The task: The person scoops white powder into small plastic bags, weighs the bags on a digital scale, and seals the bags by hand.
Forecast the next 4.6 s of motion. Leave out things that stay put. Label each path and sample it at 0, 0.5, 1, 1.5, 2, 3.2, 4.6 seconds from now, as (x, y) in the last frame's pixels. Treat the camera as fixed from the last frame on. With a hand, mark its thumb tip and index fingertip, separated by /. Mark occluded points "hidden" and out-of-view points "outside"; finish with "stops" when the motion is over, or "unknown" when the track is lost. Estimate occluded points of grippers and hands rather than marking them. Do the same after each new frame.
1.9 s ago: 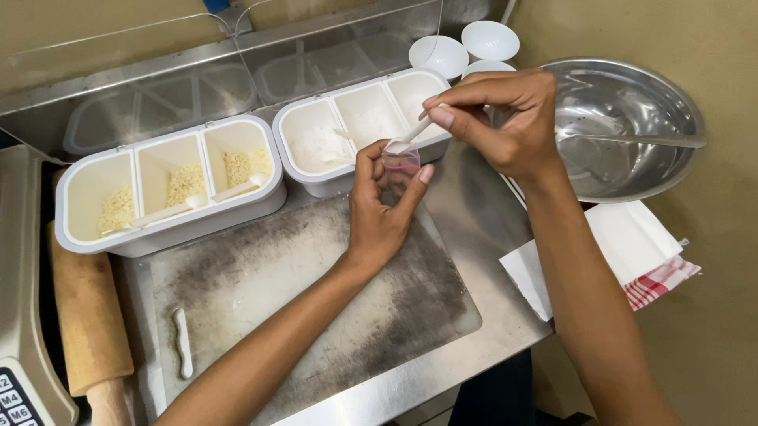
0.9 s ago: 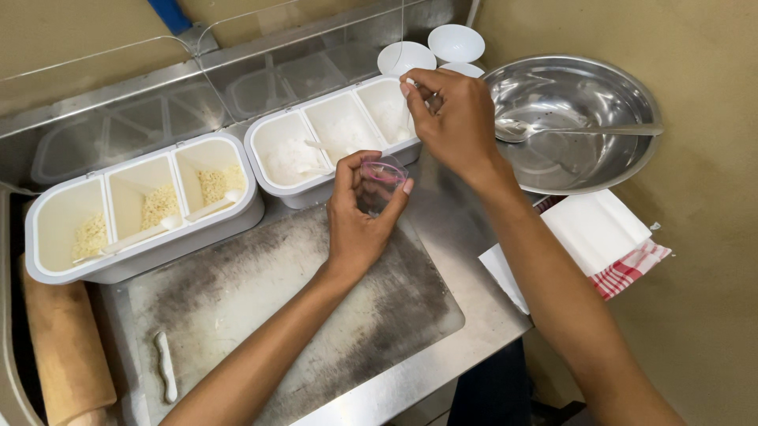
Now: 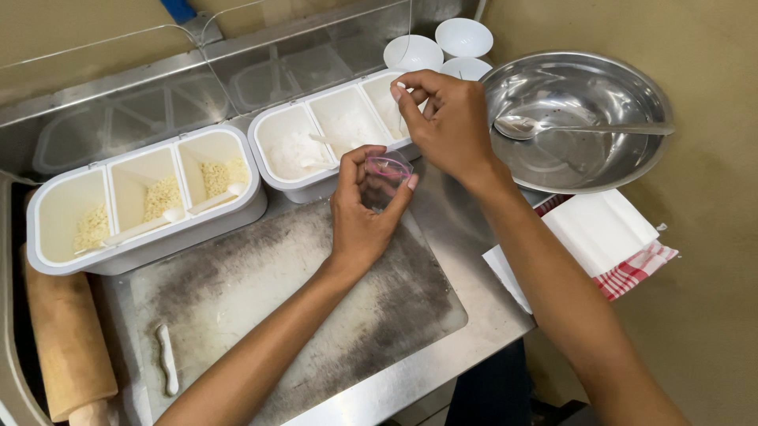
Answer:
small white plastic scoop: (400, 111) (408, 105) (416, 96) (409, 103) (413, 99) (399, 104) (382, 144)
left hand: (414, 180)/(384, 154) (413, 180)/(385, 154) (414, 180)/(384, 154) (413, 180)/(383, 153) (414, 180)/(385, 153) (407, 172)/(377, 150) (401, 170)/(375, 148)
right hand: (396, 88)/(397, 94) (416, 70)/(413, 79) (428, 60)/(424, 67) (421, 70)/(417, 80) (429, 60)/(426, 71) (418, 61)/(412, 73) (386, 128)/(380, 124)

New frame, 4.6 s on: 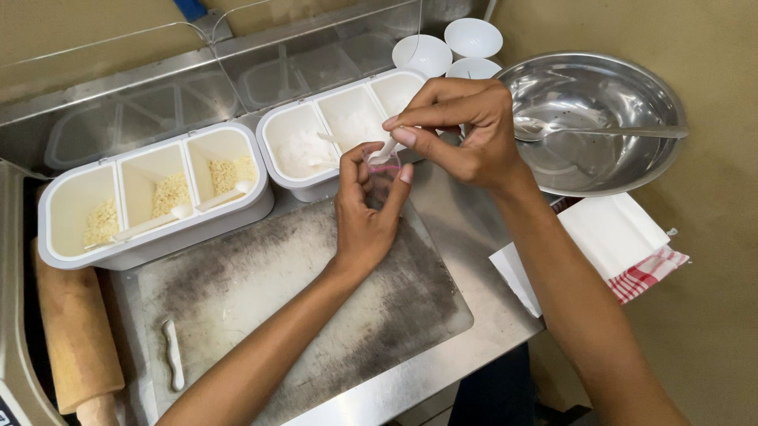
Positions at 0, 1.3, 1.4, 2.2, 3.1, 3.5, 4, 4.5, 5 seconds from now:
small white plastic scoop: (390, 144) (421, 99) (422, 102) (423, 104) (422, 105) (426, 97) (417, 95) (406, 106) (388, 143)
left hand: (408, 171)/(382, 148) (417, 179)/(393, 159) (418, 181)/(394, 159) (423, 183)/(396, 156) (425, 182)/(397, 158) (424, 182)/(397, 157) (419, 179)/(395, 156) (413, 175)/(392, 160) (406, 173)/(389, 150)
right hand: (394, 128)/(388, 124) (430, 72)/(424, 81) (429, 75)/(423, 84) (441, 73)/(434, 83) (436, 72)/(436, 77) (447, 60)/(442, 71) (441, 55)/(431, 65) (426, 66)/(417, 70) (388, 120)/(382, 122)

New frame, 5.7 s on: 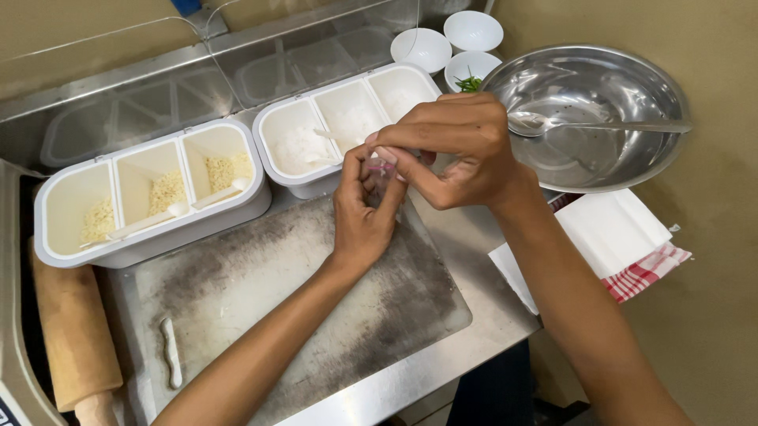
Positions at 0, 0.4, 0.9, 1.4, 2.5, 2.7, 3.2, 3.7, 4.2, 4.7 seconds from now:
small white plastic scoop: (378, 154) (417, 80) (408, 112) (398, 143) (398, 143) (398, 143) (398, 143) (410, 121) (420, 102) (429, 86)
small clear bag with pink zip: (381, 175) (378, 185) (361, 195) (272, 277) (278, 275) (274, 285) (287, 296) (295, 267) (373, 202) (401, 184)
left hand: (404, 172)/(387, 147) (380, 171)/(394, 144) (323, 169)/(391, 139) (235, 274)/(290, 212) (212, 282)/(284, 223) (224, 304)/(296, 227) (235, 330)/(306, 229) (318, 283)/(281, 221) (393, 200)/(367, 165) (426, 191)/(401, 156)
right hand: (381, 141)/(371, 149) (443, 49)/(432, 46) (396, 105)/(402, 92) (294, 295)/(284, 289) (307, 292)/(296, 289) (311, 304)/(300, 302) (318, 323)/(308, 329) (345, 186)/(338, 185) (407, 138)/(398, 108) (444, 65)/(441, 66)

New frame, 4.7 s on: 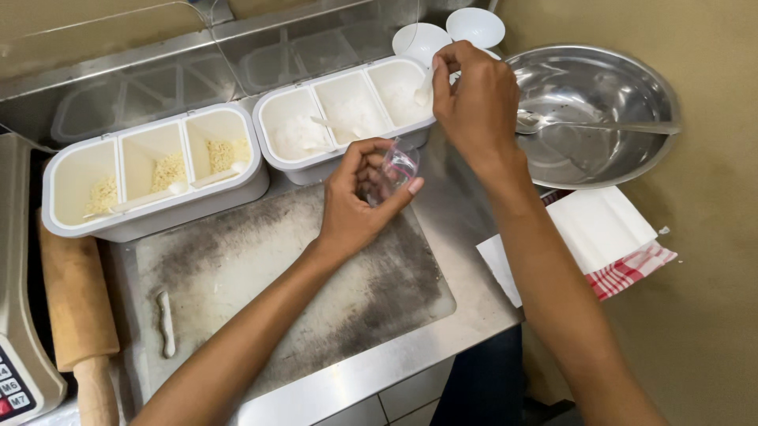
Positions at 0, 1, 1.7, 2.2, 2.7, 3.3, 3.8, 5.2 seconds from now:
small white plastic scoop: (428, 83) (417, 87) (416, 72) (406, 83) (394, 99) (377, 130) (373, 139) (414, 99)
small clear bag with pink zip: (394, 175) (390, 173) (381, 169) (378, 170) (371, 172) (370, 171) (372, 169) (403, 179)
left hand: (418, 183)/(396, 149) (412, 178)/(383, 150) (402, 169)/(378, 144) (395, 165)/(374, 142) (384, 161)/(371, 145) (365, 155)/(375, 141) (362, 155)/(378, 140) (405, 186)/(409, 160)
right hand: (443, 63)/(440, 64) (442, 80)/(428, 76) (440, 50)/(432, 58) (429, 54)/(420, 62) (411, 74)/(405, 73) (386, 114)/(376, 122) (387, 127)/(378, 134) (425, 79)/(418, 90)

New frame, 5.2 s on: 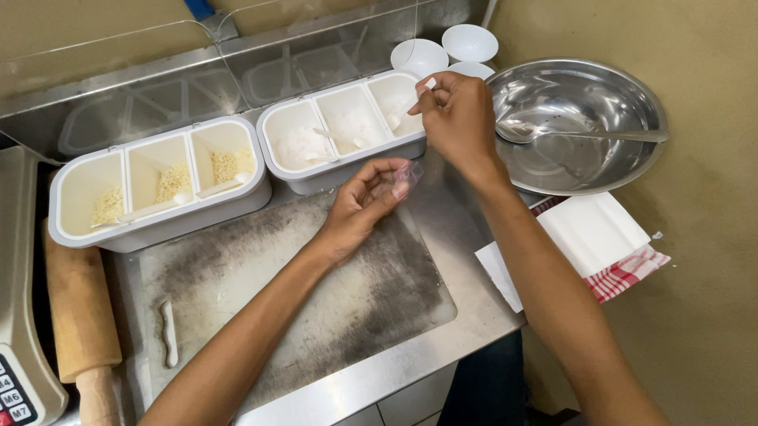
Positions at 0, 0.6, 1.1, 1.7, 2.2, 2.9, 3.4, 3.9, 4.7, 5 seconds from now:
small white plastic scoop: (411, 106) (422, 88) (422, 87) (411, 83) (404, 100) (393, 120) (422, 84) (407, 107) (395, 132) (395, 132)
small clear bag with pink zip: (402, 183) (398, 190) (395, 193) (382, 185) (379, 186) (377, 188) (372, 188) (357, 189) (261, 231) (259, 233)
left hand: (404, 190)/(408, 165) (410, 197)/(409, 165) (411, 196)/(410, 167) (400, 183)/(390, 154) (389, 176)/(390, 152) (379, 171)/(386, 164) (363, 161)/(395, 156) (325, 144)/(391, 159) (243, 230)/(266, 205) (261, 245)/(257, 229)
right hand: (421, 88)/(414, 98) (441, 75)/(430, 81) (444, 73)/(432, 79) (435, 59)/(424, 70) (425, 67)/(414, 77) (403, 91)/(395, 94) (443, 59)/(433, 70) (404, 109)/(400, 98) (283, 261)/(286, 249) (287, 252)/(279, 248)

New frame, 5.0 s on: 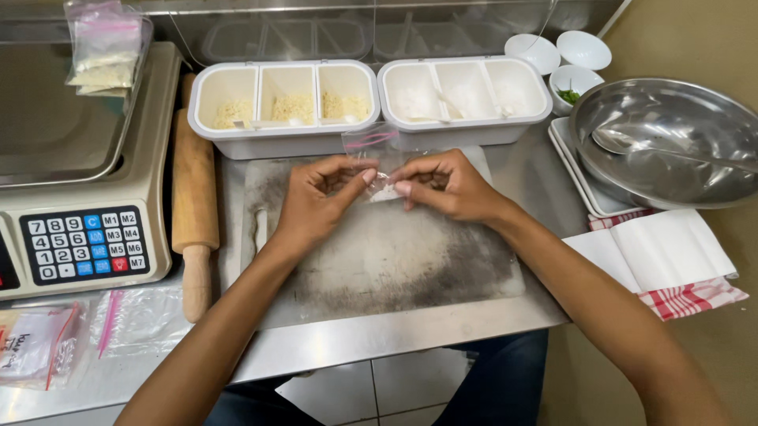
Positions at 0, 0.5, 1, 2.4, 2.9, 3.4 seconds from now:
small clear bag with pink zip: (377, 163) (384, 177) (379, 180) (390, 177) (397, 167) (410, 168)
left hand: (376, 175)/(374, 160) (377, 178)/(376, 168) (399, 204)/(394, 174) (408, 215)/(406, 182) (392, 195)/(395, 186) (393, 194)/(398, 196)
right hand: (397, 188)/(389, 183) (394, 177)/(391, 170) (392, 187)/(389, 175) (395, 179)/(392, 172) (401, 174)/(398, 167) (420, 146)/(415, 143)

